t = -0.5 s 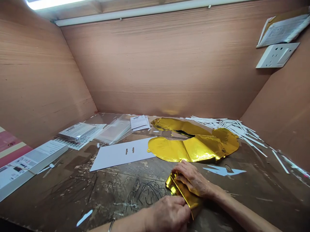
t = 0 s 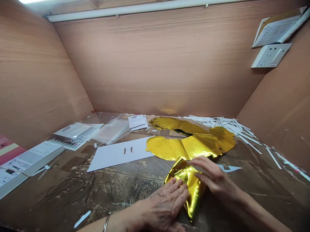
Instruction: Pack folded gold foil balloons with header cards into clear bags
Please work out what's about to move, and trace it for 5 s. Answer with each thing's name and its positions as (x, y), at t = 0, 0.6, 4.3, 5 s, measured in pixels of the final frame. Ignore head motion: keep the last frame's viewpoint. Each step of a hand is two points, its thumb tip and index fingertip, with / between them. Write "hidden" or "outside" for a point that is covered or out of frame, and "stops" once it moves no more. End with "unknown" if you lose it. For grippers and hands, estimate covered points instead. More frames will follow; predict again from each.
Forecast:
gold foil balloon: (186, 184) (188, 174) hidden (158, 173)
white printed header card: (123, 153) (123, 153) (115, 170) (127, 167)
left hand: outside/(190, 192) (175, 192)/(185, 175) (110, 189)/(108, 175) (124, 173)/(130, 165)
right hand: (196, 175)/(187, 169) (201, 193)/(193, 189) unknown

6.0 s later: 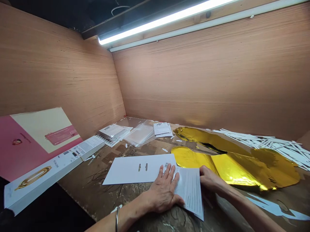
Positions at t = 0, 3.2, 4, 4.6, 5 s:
white printed header card: (188, 190) (204, 150) (212, 142) (238, 189) (206, 214)
clear plastic bag: hidden (142, 131) (180, 152) (176, 161) (176, 157)
left hand: (186, 202)/(180, 174) (159, 136)/(160, 132) (190, 153)/(195, 152) (180, 163)/(180, 168) (182, 165)/(183, 172)
right hand: (197, 176)/(196, 179) (209, 153)/(202, 154) (221, 143)/(216, 140) (248, 181)/(240, 183) (225, 224)/(220, 223)

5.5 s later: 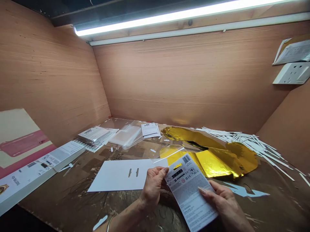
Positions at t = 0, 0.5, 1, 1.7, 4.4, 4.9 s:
white printed header card: (191, 191) (210, 191) (210, 190) (208, 186) (200, 170) (200, 177)
clear plastic bag: (173, 164) (209, 189) (210, 190) (208, 187) (203, 179) (202, 182)
left hand: (171, 167)/(174, 173) (206, 190)/(213, 190) (199, 179)/(205, 179) (197, 183)/(201, 182) (213, 193)/(211, 191) (215, 206)/(217, 204)
right hand: (200, 187)/(194, 186) (235, 192)/(229, 183) (222, 197)/(212, 191) (225, 192)/(214, 190) (236, 182)/(233, 182) (228, 182)/(225, 183)

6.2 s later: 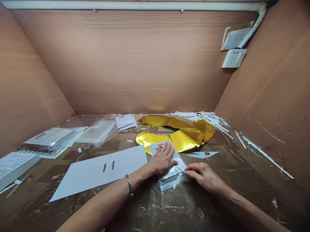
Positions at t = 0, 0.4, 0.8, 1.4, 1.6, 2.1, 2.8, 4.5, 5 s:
right hand: (187, 171)/(185, 174) (187, 176)/(187, 180) (197, 178)/(197, 184) (191, 176)/(187, 181) (193, 183)/(190, 185) (188, 178)/(185, 183) (188, 180)/(187, 184) (227, 188)/(213, 173) (197, 186)/(175, 178)

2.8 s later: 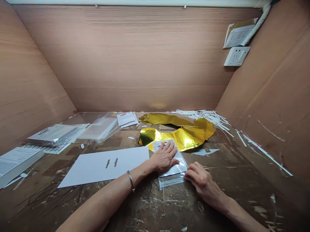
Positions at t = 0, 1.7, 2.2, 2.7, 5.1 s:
left hand: (179, 162)/(177, 148) (170, 184)/(178, 175) unknown
right hand: (188, 175)/(186, 179) (225, 182)/(212, 168) (196, 180)/(176, 172) (189, 193)/(174, 183) (188, 129)/(186, 126)

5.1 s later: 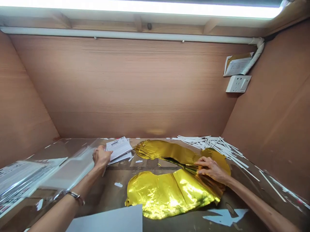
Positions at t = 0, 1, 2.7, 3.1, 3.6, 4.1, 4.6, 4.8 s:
gold foil balloon: (174, 190) (166, 150) outside outside outside outside outside outside
left hand: (113, 148)/(108, 147) (164, 132)/(164, 133) (144, 175)/(145, 174) outside outside outside outside outside
right hand: (199, 170)/(195, 164) (175, 100)/(182, 100) outside outside outside outside outside outside

